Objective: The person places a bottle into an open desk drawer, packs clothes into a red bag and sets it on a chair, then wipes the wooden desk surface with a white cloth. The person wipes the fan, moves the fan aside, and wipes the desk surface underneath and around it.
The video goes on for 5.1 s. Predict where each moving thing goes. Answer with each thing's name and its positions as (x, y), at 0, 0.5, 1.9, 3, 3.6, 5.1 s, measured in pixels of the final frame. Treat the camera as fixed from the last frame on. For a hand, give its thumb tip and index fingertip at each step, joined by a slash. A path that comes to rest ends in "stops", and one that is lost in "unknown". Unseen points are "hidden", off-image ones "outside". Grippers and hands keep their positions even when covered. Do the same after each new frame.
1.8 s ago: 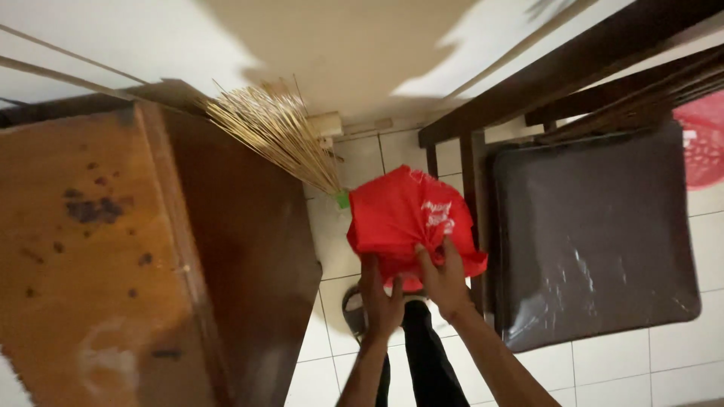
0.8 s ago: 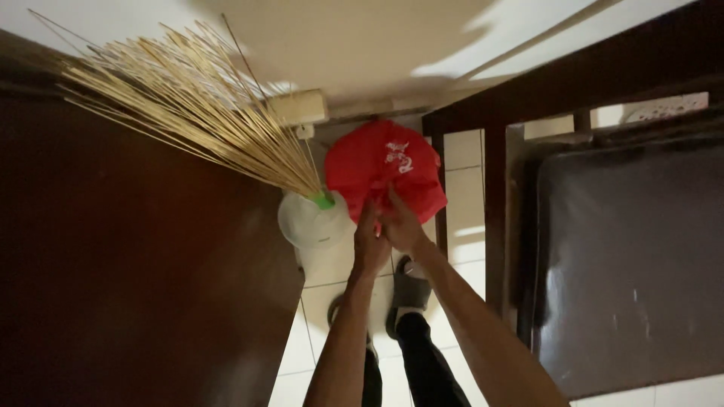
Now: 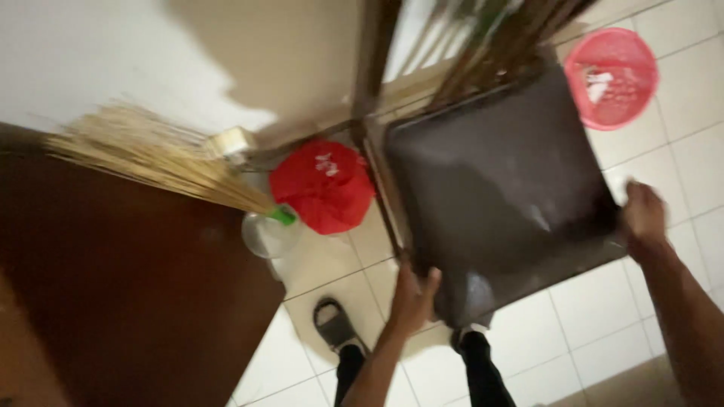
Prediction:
dark wooden chair with padded seat: (498, 164) (459, 155) (210, 156) stops
white wiping cloth: hidden hidden (66, 259) (66, 259) (66, 259) (65, 327)
left hand: (437, 266)/(403, 246) (399, 236)/(379, 229) outside outside outside outside
right hand: (627, 183)/(624, 186) (580, 149)/(567, 170) outside outside outside unknown

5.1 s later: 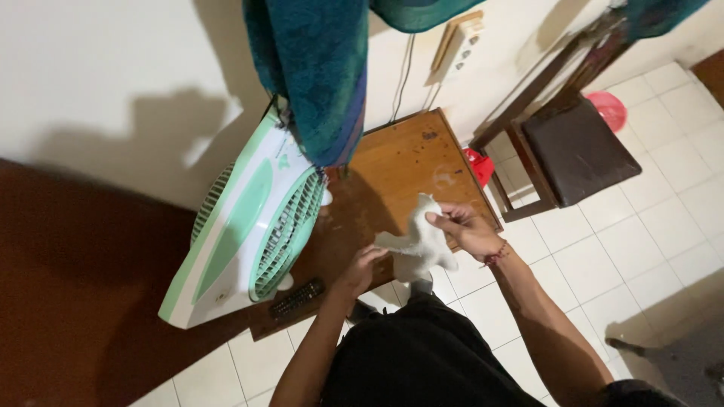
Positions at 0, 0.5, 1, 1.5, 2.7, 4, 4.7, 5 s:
white wiping cloth: (419, 241) (427, 209) (407, 207) (407, 217) (413, 204) (420, 244) (409, 195) (409, 211)
left hand: (385, 253)/(385, 240) (375, 223)/(375, 217) (375, 209)/(376, 196) (388, 208)/(389, 198) (478, 202)/(476, 205) (453, 230)/(459, 218) (408, 226)/(398, 212) (397, 222)/(387, 203)
right hand: (428, 220)/(418, 220) (500, 210)/(492, 213) (505, 207)/(501, 196) (508, 212)/(509, 207) (487, 208)/(476, 191) (501, 227)/(496, 222) (456, 217)/(457, 199) (428, 200)/(426, 176)

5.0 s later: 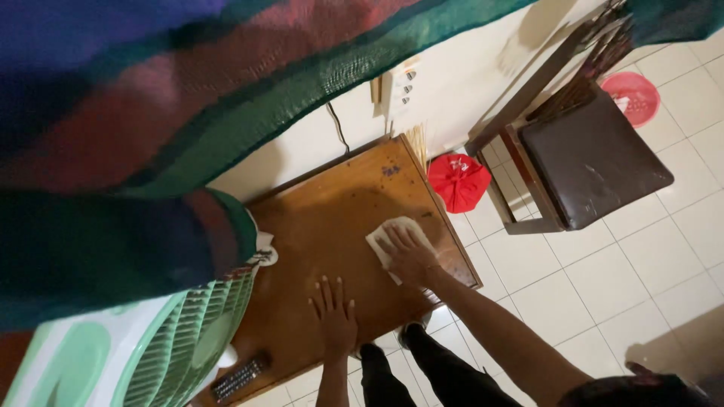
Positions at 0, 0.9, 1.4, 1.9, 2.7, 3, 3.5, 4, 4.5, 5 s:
white wiping cloth: (399, 246) (404, 167) (402, 161) (400, 163) (397, 165) (401, 179) (399, 184) (411, 193) (416, 193) (423, 197)
left hand: (352, 298)/(337, 276) (361, 287)/(337, 268) (362, 285)/(337, 265) (363, 284)/(337, 264) (362, 284)/(336, 266) (362, 282)/(336, 266) (363, 284)/(336, 266) (366, 286)/(340, 267) (369, 284)/(345, 265) (373, 286)/(349, 266)
right hand: (385, 265)/(378, 236) (385, 181)/(387, 157) (388, 173)/(387, 151) (385, 174)/(383, 152) (380, 174)/(379, 151) (384, 188)/(381, 166) (382, 193)/(379, 171) (396, 203)/(392, 179) (401, 205)/(395, 181) (409, 208)/(404, 183)

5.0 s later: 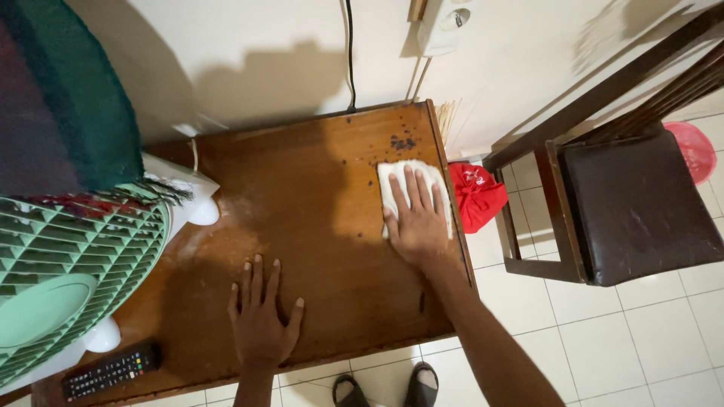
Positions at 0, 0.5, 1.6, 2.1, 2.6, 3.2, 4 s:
white wiping cloth: (414, 199) (408, 188) (410, 189) (412, 200) (410, 204) (418, 232) (417, 238)
right hand: (389, 208)/(395, 171) (384, 197)/(387, 163) (387, 206)/(391, 170) (390, 221)/(391, 184) (388, 224)/(388, 189) (393, 248)/(390, 212) (393, 256)/(392, 222)

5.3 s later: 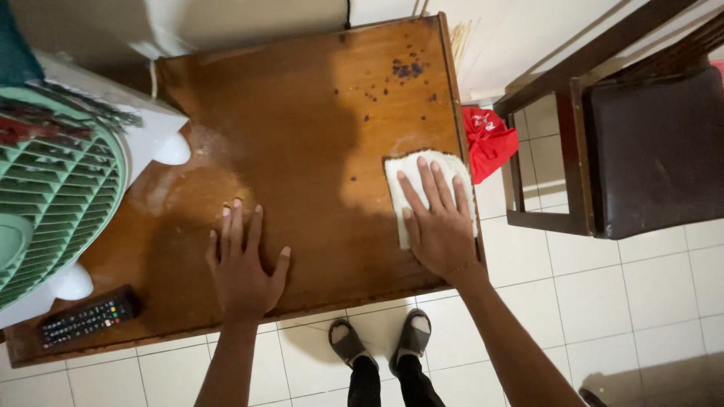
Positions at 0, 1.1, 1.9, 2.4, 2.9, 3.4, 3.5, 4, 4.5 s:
white wiping cloth: (429, 197) (425, 242) (397, 244) (378, 239) (367, 227) (361, 212) (361, 233) (350, 184) (346, 148)
left hand: (287, 249)/(258, 208) (284, 245)/(255, 203) (281, 243)/(251, 201) (280, 246)/(248, 204) (277, 243)/(247, 202) (278, 240)/(249, 200) (278, 240)/(248, 201) (280, 236)/(249, 197) (286, 235)/(252, 193)
right hand: (409, 215)/(403, 179) (399, 254)/(397, 217) (372, 260)/(372, 220) (353, 254)/(353, 216) (342, 248)/(343, 209) (335, 233)/(337, 194) (335, 244)/(338, 204) (324, 196)/(325, 154) (320, 165)/(320, 122)

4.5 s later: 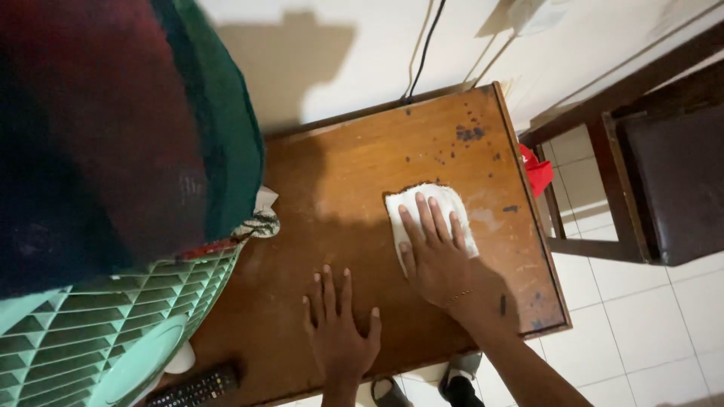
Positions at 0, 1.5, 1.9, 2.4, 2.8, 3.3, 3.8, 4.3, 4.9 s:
white wiping cloth: (429, 226) (397, 135) (393, 140) (390, 158) (384, 147) (370, 173) (362, 183) (344, 169) (331, 156)
right hand: (404, 241)/(404, 204) (375, 162)/(370, 126) (371, 166)/(367, 130) (369, 185)/(362, 150) (361, 180)/(356, 143) (361, 205)/(341, 172) (351, 210)/(333, 178) (330, 198)/(311, 166) (314, 189)/(299, 155)

